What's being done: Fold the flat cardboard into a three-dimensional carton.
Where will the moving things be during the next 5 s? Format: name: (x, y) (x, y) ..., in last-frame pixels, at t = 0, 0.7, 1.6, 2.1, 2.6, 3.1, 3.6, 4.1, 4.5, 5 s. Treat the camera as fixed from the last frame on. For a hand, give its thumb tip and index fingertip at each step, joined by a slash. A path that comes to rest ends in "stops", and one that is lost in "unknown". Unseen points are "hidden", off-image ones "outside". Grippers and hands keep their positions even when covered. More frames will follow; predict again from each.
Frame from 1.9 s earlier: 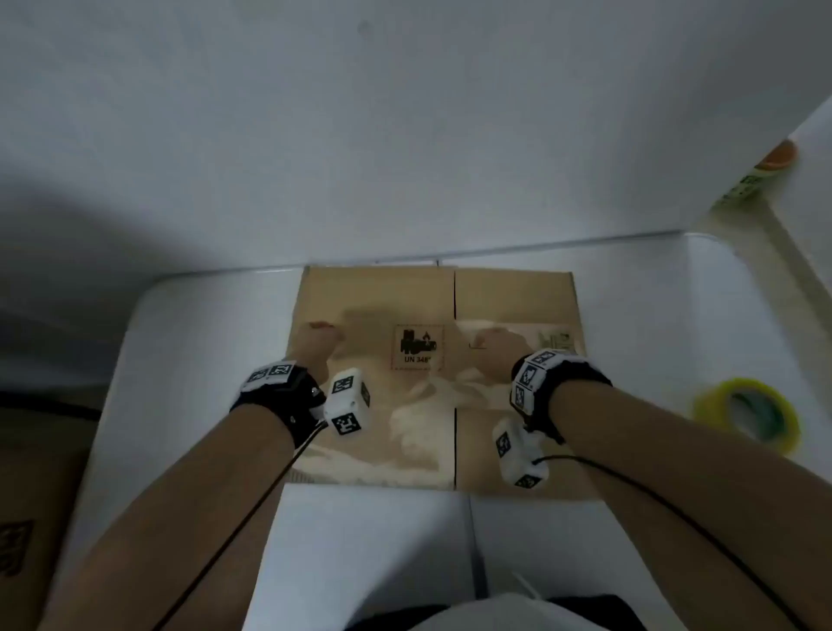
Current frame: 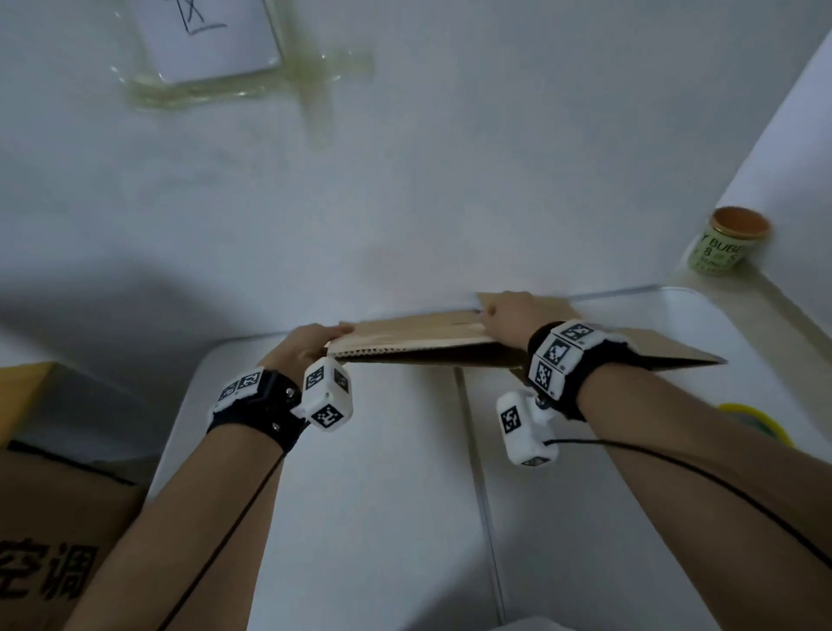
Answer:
brown cardboard carton: (487, 341) (464, 299) (490, 303) (497, 303) (507, 298) (482, 320) (481, 326) (464, 324) (504, 324) (543, 320)
left hand: (353, 332)/(352, 330) (352, 293)/(372, 290) (464, 235)/(446, 262) (463, 228)/(452, 252) (440, 222)/(431, 235) (363, 259)/(366, 268) (367, 296)/(373, 292) (376, 367)/(382, 351) (444, 387)/(436, 423) (479, 296)/(455, 294)
right hand: (488, 311)/(495, 324) (524, 244)/(528, 250) (516, 240)/(502, 241) (520, 240)/(498, 230) (519, 265)/(506, 259) (621, 243)/(623, 267) (619, 289)/(613, 248) (620, 209)/(624, 223) (623, 310)/(644, 270) (643, 335)/(645, 297)

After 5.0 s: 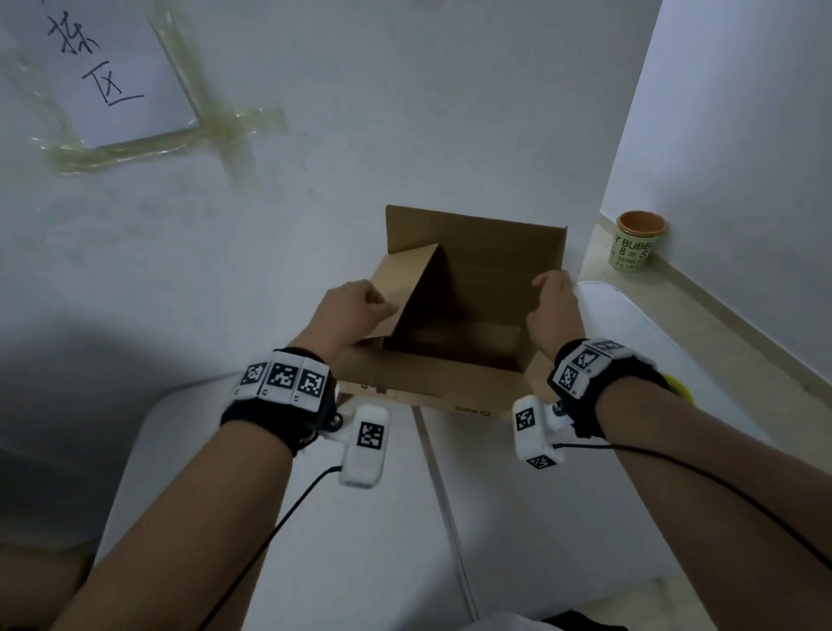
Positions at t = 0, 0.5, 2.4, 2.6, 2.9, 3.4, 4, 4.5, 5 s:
brown cardboard carton: (462, 319) (489, 323) (476, 336) (480, 344) (479, 344) (484, 339) (482, 360) (485, 342) (485, 345)
left hand: (398, 303)/(380, 305) (426, 327)/(413, 300) (432, 335)/(426, 307) (450, 336)/(437, 340) (463, 352)/(445, 349) (463, 365)/(445, 361) (483, 403)/(478, 363) (460, 350)/(451, 361) (449, 339)/(459, 319)
right hand: (540, 317)/(536, 286) (576, 313)/(556, 296) unknown

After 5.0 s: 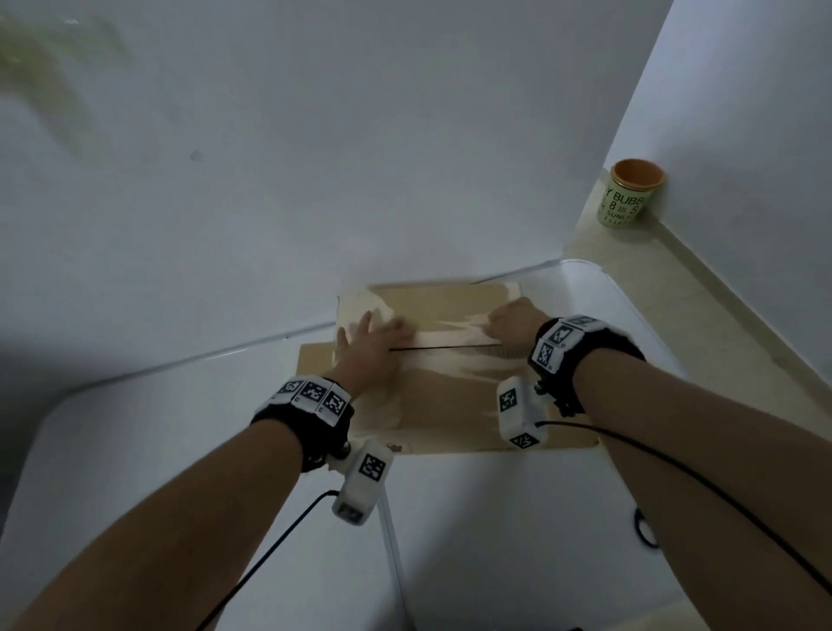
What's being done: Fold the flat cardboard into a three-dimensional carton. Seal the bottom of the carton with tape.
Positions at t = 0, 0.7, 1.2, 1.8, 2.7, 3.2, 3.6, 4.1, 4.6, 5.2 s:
brown cardboard carton: (442, 364) (425, 387) (425, 380) (439, 379) (417, 393) stops
yellow tape roll: (631, 425) (631, 425) (631, 425) (648, 408) (424, 368) (426, 366) (405, 367) (372, 361) (361, 355) (342, 361)
left hand: (399, 355)/(413, 326) (388, 375)/(376, 344) (486, 434)/(473, 345) (491, 404)/(481, 339) (410, 369)/(395, 313) (386, 327)/(392, 332) (368, 345)/(370, 350) (342, 359)/(344, 364) (331, 357)/(333, 370) (293, 364)/(295, 368)
right hand: (485, 332)/(494, 327) (487, 363)/(504, 331) (539, 368)/(552, 352) (618, 424)/(617, 433) (419, 311)/(432, 340) (421, 311)/(436, 335) (382, 323)/(405, 342) (340, 337)/(383, 335) (347, 324)/(377, 335) (314, 324)/(358, 339)

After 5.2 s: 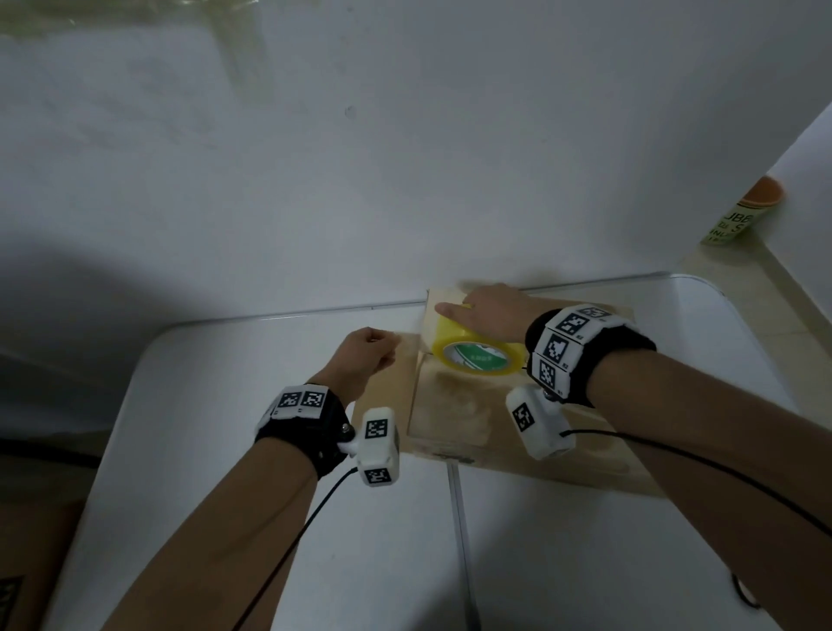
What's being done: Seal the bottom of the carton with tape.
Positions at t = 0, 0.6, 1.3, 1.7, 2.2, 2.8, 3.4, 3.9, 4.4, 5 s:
brown cardboard carton: (520, 390) (520, 390) (520, 390) (520, 390) (542, 390) (539, 411) (554, 469) (546, 465) (551, 479) (565, 452)
yellow tape roll: (476, 346) (456, 346) (460, 346) (461, 343) (488, 332) (488, 332) (488, 332) (564, 344) (559, 361) (561, 349)
left hand: (396, 337)/(395, 341) (416, 353)/(417, 356) (428, 360)/(444, 358) (438, 394)/(431, 360) (449, 368)/(435, 352) (430, 338)/(432, 324) (487, 335)/(499, 329) (507, 345)/(499, 314) (575, 592)/(552, 533) (547, 534)/(569, 444)
right hand: (437, 302)/(471, 324) (420, 317)/(459, 332) (420, 315)/(458, 327) (440, 295)/(459, 304) (590, 331)/(605, 302) (586, 389)/(624, 357) (606, 493)/(642, 477) (560, 311)/(552, 343) (554, 320)/(558, 357) (559, 326)/(560, 346)

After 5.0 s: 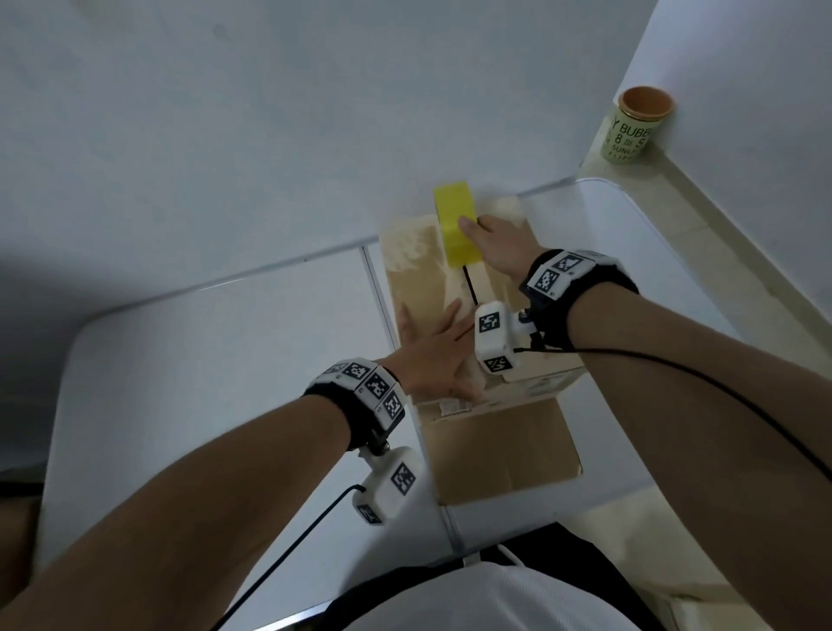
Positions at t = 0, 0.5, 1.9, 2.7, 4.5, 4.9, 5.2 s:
yellow tape roll: (458, 224) (480, 273) (557, 369) (574, 435) (546, 427) (549, 446) (534, 441)
left hand: (485, 401)/(494, 326) (486, 395)/(486, 316) (515, 380)/(500, 319) (521, 388)/(504, 306) (539, 375)/(545, 327) stops
right hand: (464, 217)/(473, 242) (466, 233)/(470, 248) (533, 315)/(516, 340) (553, 382)/(545, 415) (535, 403)/(537, 412) (547, 415)/(546, 441) (525, 403)/(541, 429)

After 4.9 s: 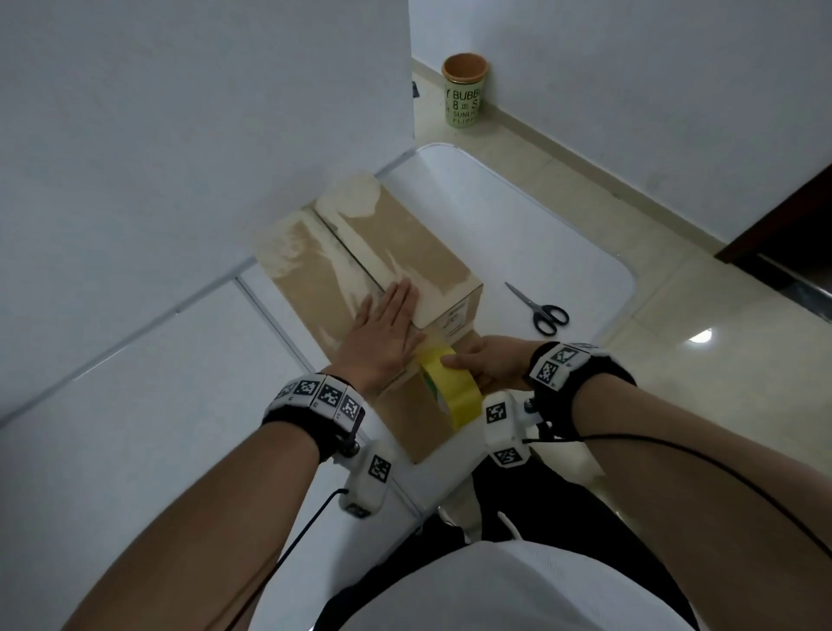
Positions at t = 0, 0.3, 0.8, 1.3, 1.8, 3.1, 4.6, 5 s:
yellow tape roll: (450, 386) (445, 389) (455, 376) (455, 376) (455, 376) (463, 401) (459, 413) (476, 386)
black-handled scissors: (539, 311) (539, 311) (541, 287) (546, 290) (499, 203) (477, 288) (556, 313) (550, 276)
left hand: (426, 330)/(416, 288) (425, 331)/(414, 287) (438, 332)/(415, 273) (443, 331)/(417, 272) (438, 322)/(408, 274) (453, 371)/(448, 368) (458, 376)/(452, 373) (472, 360)/(473, 352)
right hand: (441, 361)/(449, 384) (424, 360)/(451, 377) (530, 316)/(527, 322) (533, 319)/(544, 310) (463, 242)/(448, 221) (422, 321)/(415, 306) (534, 333)/(534, 328) (520, 297)/(525, 300)

